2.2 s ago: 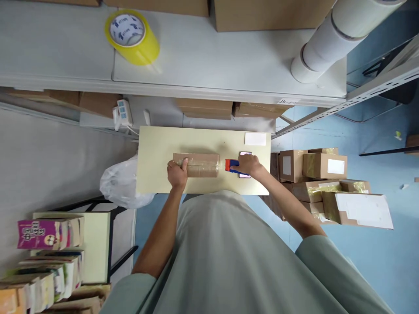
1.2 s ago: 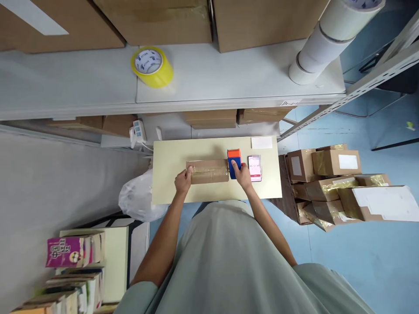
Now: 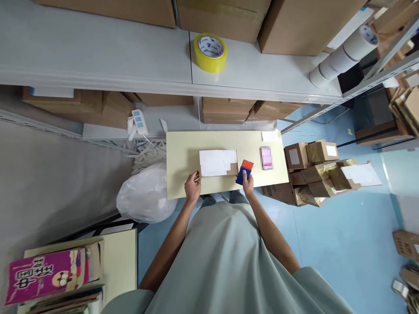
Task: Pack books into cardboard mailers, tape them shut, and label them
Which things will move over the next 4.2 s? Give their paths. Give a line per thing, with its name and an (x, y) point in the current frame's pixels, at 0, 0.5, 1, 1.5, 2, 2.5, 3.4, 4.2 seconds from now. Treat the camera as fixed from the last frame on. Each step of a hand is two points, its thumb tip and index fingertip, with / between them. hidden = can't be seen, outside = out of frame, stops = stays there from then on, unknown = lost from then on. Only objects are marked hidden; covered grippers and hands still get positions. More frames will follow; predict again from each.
orange and blue tape dispenser: hidden (247, 167) (256, 173) (254, 171) (248, 169) (245, 172) (239, 176) (247, 153)
left hand: (200, 177)/(200, 171) (215, 169)/(206, 159) (239, 161)/(233, 152) (240, 156)/(235, 146) (239, 154)/(237, 146) (239, 155)/(238, 147) (239, 165)/(243, 158) (238, 163)/(239, 156)

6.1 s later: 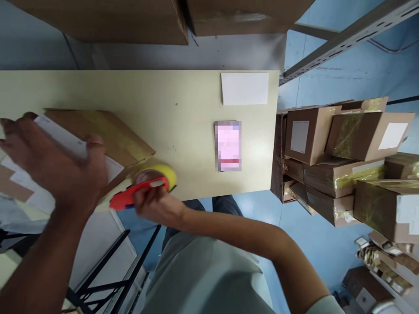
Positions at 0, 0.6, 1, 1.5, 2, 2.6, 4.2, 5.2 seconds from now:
small cardboard mailer box: (75, 159) (83, 180) (71, 178) (66, 183) (50, 191) hidden outside outside
orange and blue tape dispenser: (143, 190) (185, 160) (173, 177) (185, 139) (162, 135) hidden hidden hidden
left hand: (105, 150)/(39, 116) (148, 169)/(112, 134) (146, 189)/(128, 157) (145, 190)/(129, 157) (143, 193)/(123, 158) unknown
right hand: (151, 195)/(147, 190) (188, 165)/(184, 159) (173, 186)/(171, 181) (180, 155)/(190, 137) (143, 156)/(166, 136) unknown

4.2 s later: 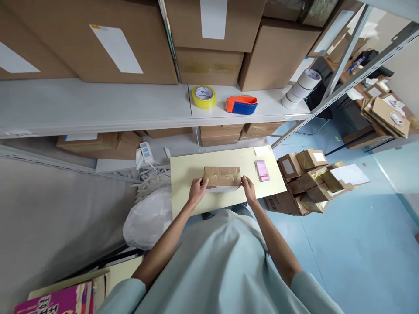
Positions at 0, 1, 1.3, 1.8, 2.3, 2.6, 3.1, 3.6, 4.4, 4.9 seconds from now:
white shipping label: (262, 151) (262, 151) (262, 151) (262, 151) (262, 151) (262, 151) (262, 151) (262, 151) (260, 148) (268, 143)
left hand: (207, 179)/(206, 184) (205, 178)/(203, 188) (204, 179)/(202, 188) (205, 187)/(207, 183) (198, 187)/(200, 178) (196, 179)/(198, 170) (227, 164)/(227, 157) (255, 156)/(253, 150) (257, 151)/(255, 150) (269, 143)/(267, 144)
right hand: (244, 176)/(238, 177) (234, 175)/(233, 180) (234, 176)/(236, 185) (234, 178)/(235, 178) (243, 179)/(240, 176) (247, 166)/(245, 163) (252, 148)/(247, 147) (271, 153)/(268, 152) (268, 152)/(265, 152) (269, 145)/(266, 145)

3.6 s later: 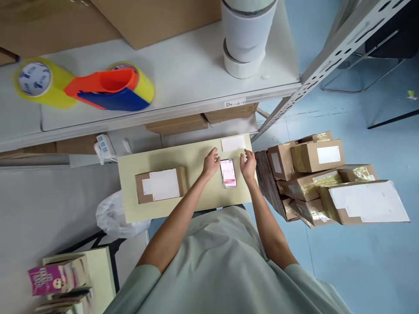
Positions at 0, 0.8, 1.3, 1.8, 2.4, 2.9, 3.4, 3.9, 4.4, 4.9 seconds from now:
white shipping label: (233, 143) (233, 142) (240, 137) (252, 136) (261, 151) (230, 170) (169, 205) (95, 242) (83, 222) (111, 199)
left hand: (219, 157)/(218, 147) (226, 147)/(225, 144) (236, 140)/(237, 140) (237, 149)/(244, 137) (239, 150)/(244, 137) (212, 182)/(218, 178) (153, 224)/(158, 227) (77, 268)/(88, 266) (92, 242)/(104, 241) (115, 195)/(124, 192)
right hand: (243, 154)/(242, 150) (243, 147)/(242, 146) (239, 142)/(237, 140) (261, 135)/(258, 138) (270, 154)/(265, 159) (244, 171)/(245, 179) (186, 200)/(199, 206) (111, 233)/(138, 233) (96, 230)/(116, 216) (122, 216)/(137, 210)

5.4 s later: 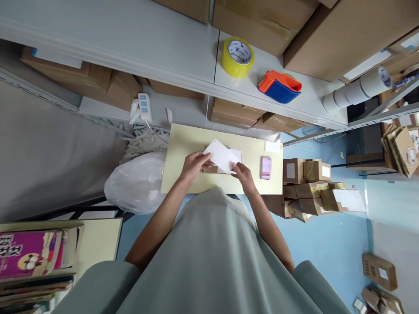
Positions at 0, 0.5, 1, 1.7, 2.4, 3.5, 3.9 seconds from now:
white shipping label: (221, 156) (261, 158) (279, 159) (277, 163) (257, 167) (233, 163) (220, 164)
left hand: (214, 153)/(210, 158) (244, 167)/(240, 169) (267, 168)/(260, 171) (276, 173)/(268, 177) (257, 175)/(254, 179) unknown
right hand: (232, 163)/(230, 165) (276, 154)/(277, 167) (293, 154)/(291, 166) (284, 157)/(284, 169) (263, 178)/(259, 177) (239, 164)/(238, 169) (233, 166)/(233, 171)

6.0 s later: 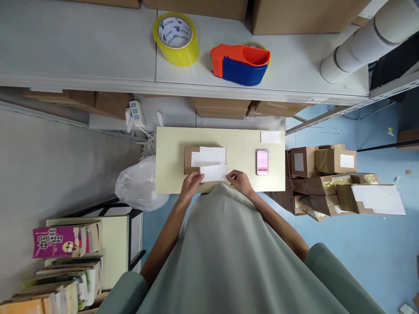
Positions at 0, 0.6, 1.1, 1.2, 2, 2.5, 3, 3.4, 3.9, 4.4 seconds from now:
white shipping label: (213, 173) (209, 161) (209, 161) (209, 161) (210, 159) (208, 159) (204, 159) (202, 161) (206, 161) (205, 162)
left hand: (205, 173)/(201, 175) (196, 160)/(196, 162) (196, 159)/(197, 162) (196, 159)/(197, 161) (196, 159)/(197, 161) (196, 159)/(197, 161) (195, 163)/(194, 161) (197, 167)/(194, 161) stops
right hand: (226, 176)/(229, 180) (221, 162)/(221, 166) (221, 162)/(221, 165) (221, 162)/(221, 165) (219, 155)/(219, 161) (202, 156)/(203, 163) (196, 161)/(201, 168) (193, 151)/(197, 161) (216, 160)/(216, 170) (201, 159)/(205, 169)

